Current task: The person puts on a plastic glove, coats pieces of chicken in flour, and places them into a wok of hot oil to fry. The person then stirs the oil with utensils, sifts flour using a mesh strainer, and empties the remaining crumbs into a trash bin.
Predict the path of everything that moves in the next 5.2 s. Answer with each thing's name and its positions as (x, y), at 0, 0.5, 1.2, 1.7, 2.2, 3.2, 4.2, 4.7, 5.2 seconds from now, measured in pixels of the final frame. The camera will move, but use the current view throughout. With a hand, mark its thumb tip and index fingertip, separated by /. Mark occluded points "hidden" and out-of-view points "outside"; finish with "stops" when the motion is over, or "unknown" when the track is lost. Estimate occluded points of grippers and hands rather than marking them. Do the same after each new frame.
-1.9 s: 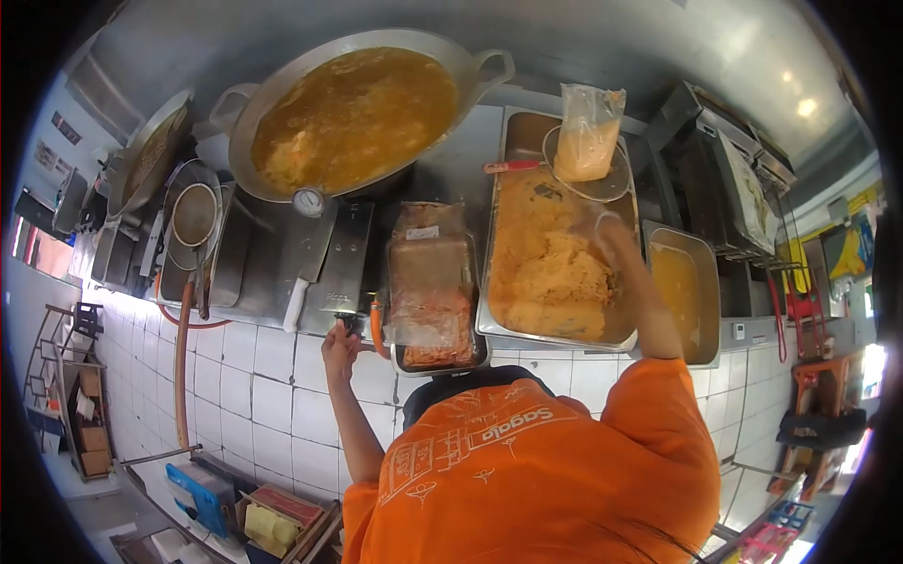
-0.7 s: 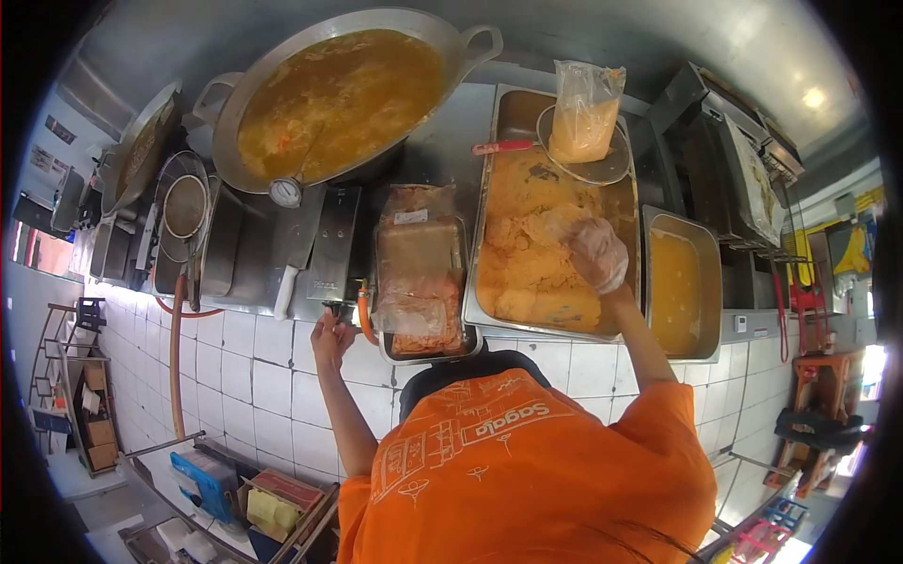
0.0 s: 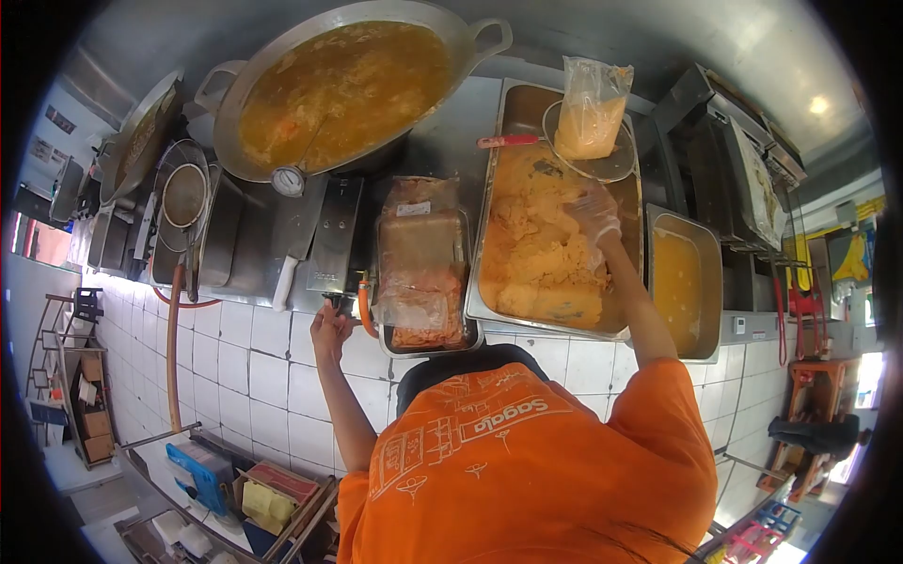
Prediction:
flour-coated chicken piece: hidden (524, 218) (536, 186) (536, 199) (576, 187) (333, 53) hidden hidden hidden
right hand: (564, 208)/(577, 195) (512, 228)/(517, 208) (522, 198)/(534, 179) (526, 210)/(536, 194) (571, 189)/(577, 172) (323, 21)/(333, 17) (585, 271)/(591, 239) (583, 264)/(586, 230) (582, 242)/(576, 212)

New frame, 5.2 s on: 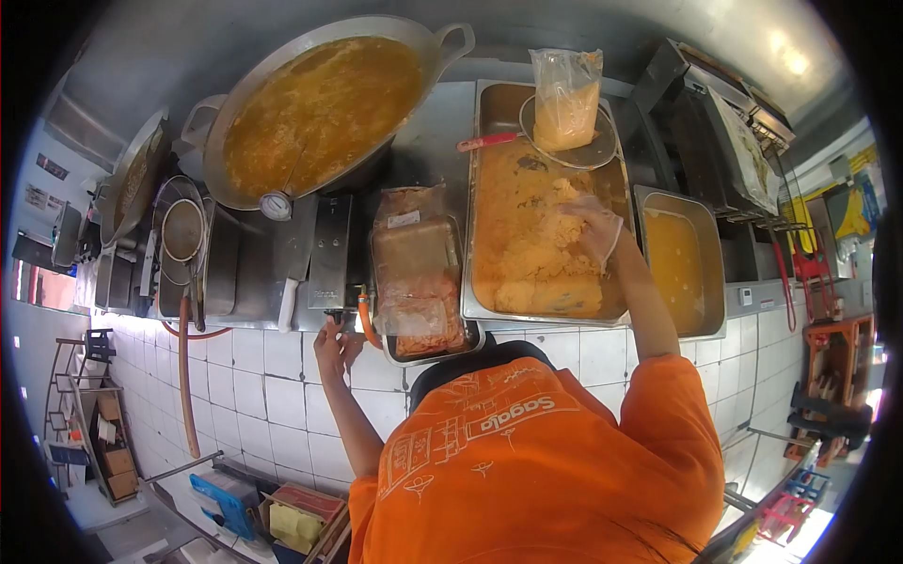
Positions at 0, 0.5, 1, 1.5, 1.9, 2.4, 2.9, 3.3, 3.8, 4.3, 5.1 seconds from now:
flour-coated chicken piece: hidden (502, 203) (502, 203) (502, 203) (502, 203) (494, 200) (494, 199) (500, 196) (550, 131) (387, 49) hidden
right hand: (569, 231)/(560, 203) (575, 232)/(583, 217) (573, 281)/(581, 273) (594, 258)/(594, 247) (539, 191)/(544, 177) (507, 205)/(479, 190) (504, 213)/(484, 188) (508, 213)/(507, 183) (564, 146)/(554, 104) (405, 54)/(394, 35) (578, 184)/(574, 184)

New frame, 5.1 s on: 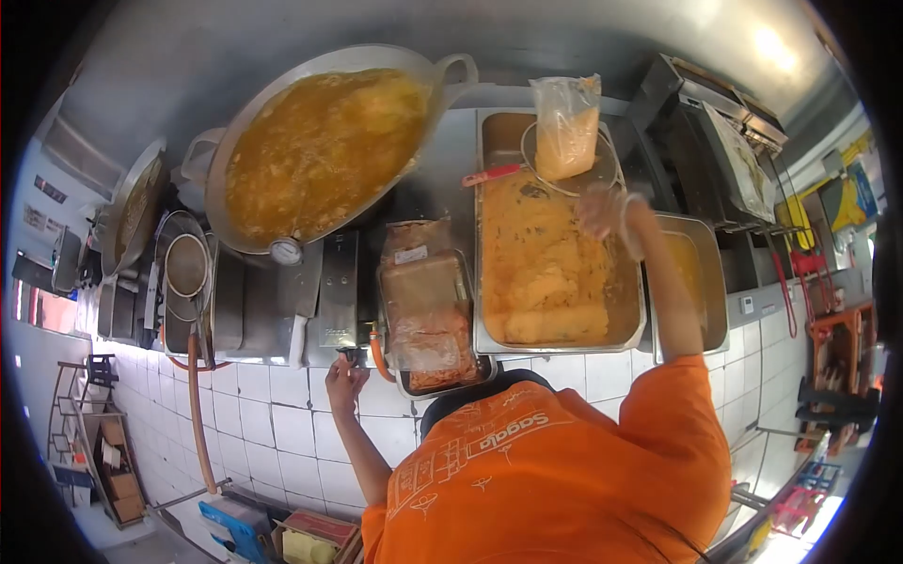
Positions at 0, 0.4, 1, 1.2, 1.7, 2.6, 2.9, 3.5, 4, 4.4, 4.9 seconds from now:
flour-coated chicken piece: hidden (570, 249) (572, 251) (576, 250) (571, 243) (566, 263) (571, 258) (582, 245) (526, 124) (351, 120) (385, 112)
right hand: (582, 214)/(578, 214) (565, 251)/(577, 244) (587, 254)/(587, 234) (601, 248)/(590, 234) (593, 241)/(588, 239) (576, 269)/(571, 250) (581, 247)/(571, 234) (593, 248)/(587, 237) (545, 81)/(528, 62) (344, 92)/(338, 89) (393, 105)/(369, 103)

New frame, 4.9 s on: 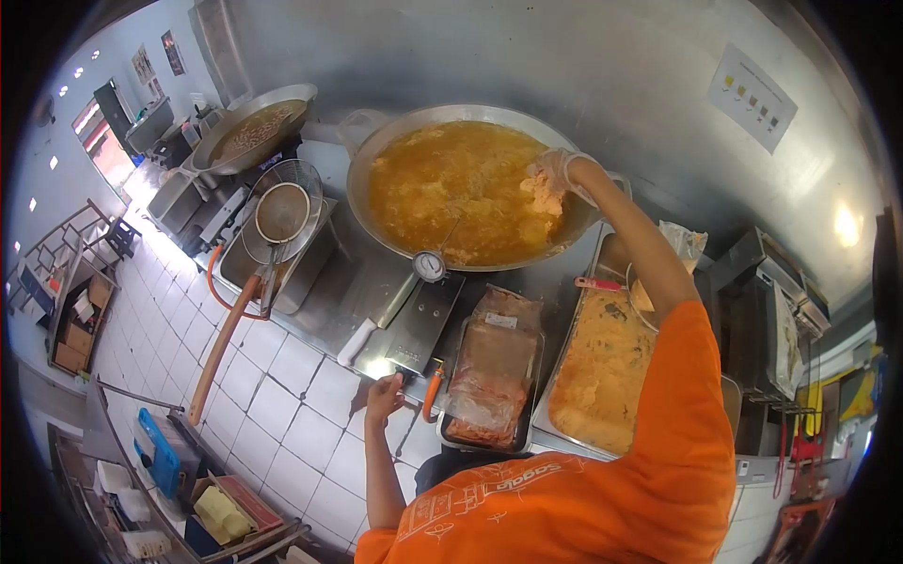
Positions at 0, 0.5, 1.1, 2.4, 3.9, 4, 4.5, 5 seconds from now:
flour-coated chicken piece: hidden hidden (602, 378) (586, 383) (629, 363) (618, 363) (598, 393) (623, 368)
right hand: (557, 191)/(535, 178) (586, 149)/(574, 134) (601, 379)/(605, 367) (584, 386)/(591, 367) (632, 367)/(635, 345) (627, 374)/(620, 356) (600, 407)/(593, 389) (633, 368)/(637, 351)

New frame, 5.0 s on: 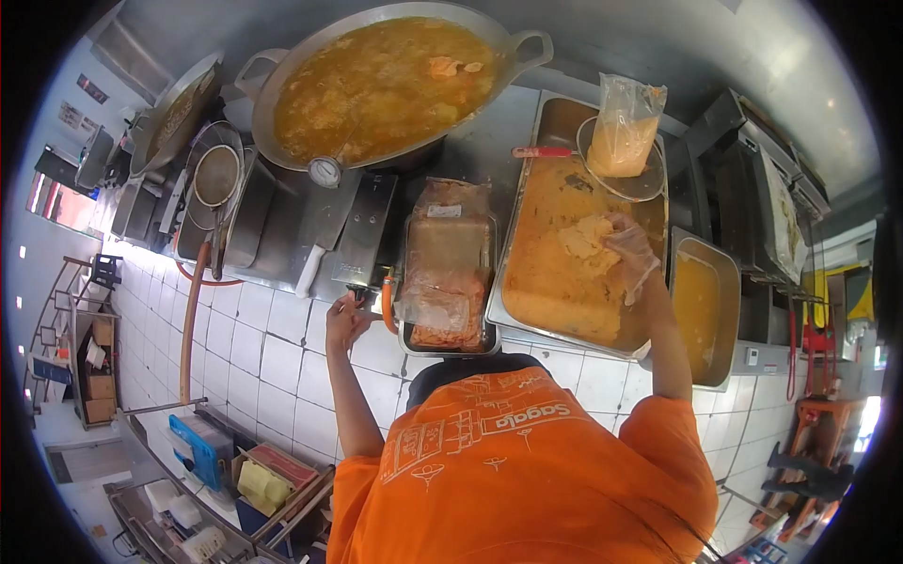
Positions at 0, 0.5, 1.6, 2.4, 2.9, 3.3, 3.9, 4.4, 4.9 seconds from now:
slotted metal spatula: hidden hidden hidden hidden (217, 250) (176, 222) (157, 151) (220, 143) (207, 159)
flour-coated chicken piece: (590, 243) (470, 81) hidden hidden hidden hidden hidden hidden hidden
left hand: (353, 292)/(354, 297) (352, 292)/(358, 299) (351, 293)/(359, 299) (325, 289)/(323, 289) (221, 239)/(216, 255) (180, 245)/(175, 251) (149, 199)/(149, 203) (190, 193)/(188, 184) (180, 191)/(182, 183)
right hand: (601, 242)/(603, 222) (485, 55)/(479, 35) outside (601, 270)/(601, 263) (597, 256)/(599, 261) (615, 263)/(619, 263) (604, 211)/(608, 206) (333, 150)/(343, 143) (323, 160)/(326, 147)

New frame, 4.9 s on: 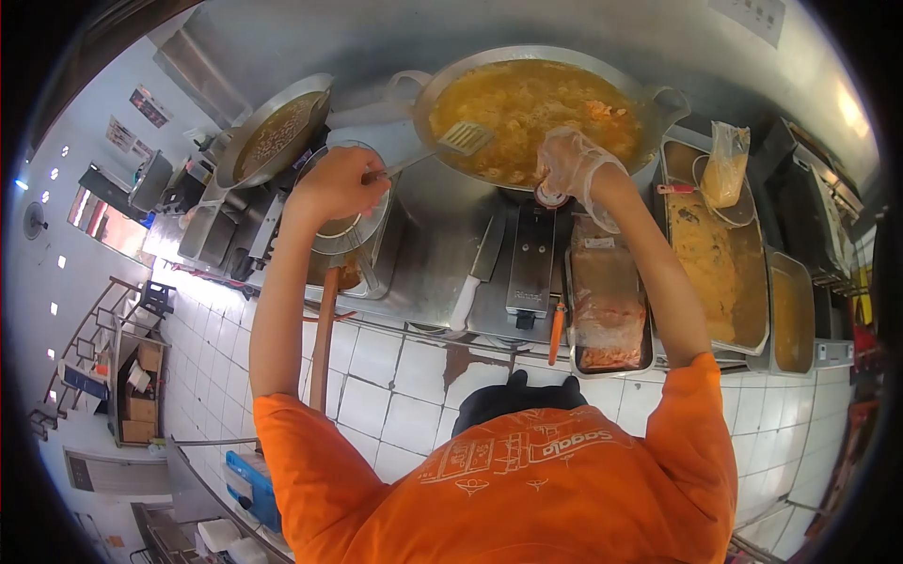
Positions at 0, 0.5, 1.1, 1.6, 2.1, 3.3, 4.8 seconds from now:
dial probe thermometer: (550, 195) (562, 192) (703, 53) (731, 39) (720, 48) (694, 23) (695, 25)
slotted metal spatula: (427, 155) (433, 149) (520, 144) (550, 140) (549, 87) (581, 146) (532, 114)
left hand: (386, 186)/(378, 178) (382, 150)/(373, 149) (505, 126)/(489, 120) (536, 133)/(530, 123) (535, 98)/(532, 89) (547, 113)/(533, 112) (489, 88)/(480, 84)
right hand: (555, 181)/(554, 169) (570, 180)/(560, 165) (710, 46)/(692, 36) (742, 39)/(720, 27) (731, 47)/(711, 35) (701, 23)/(683, 8) (699, 22)/(682, 7)

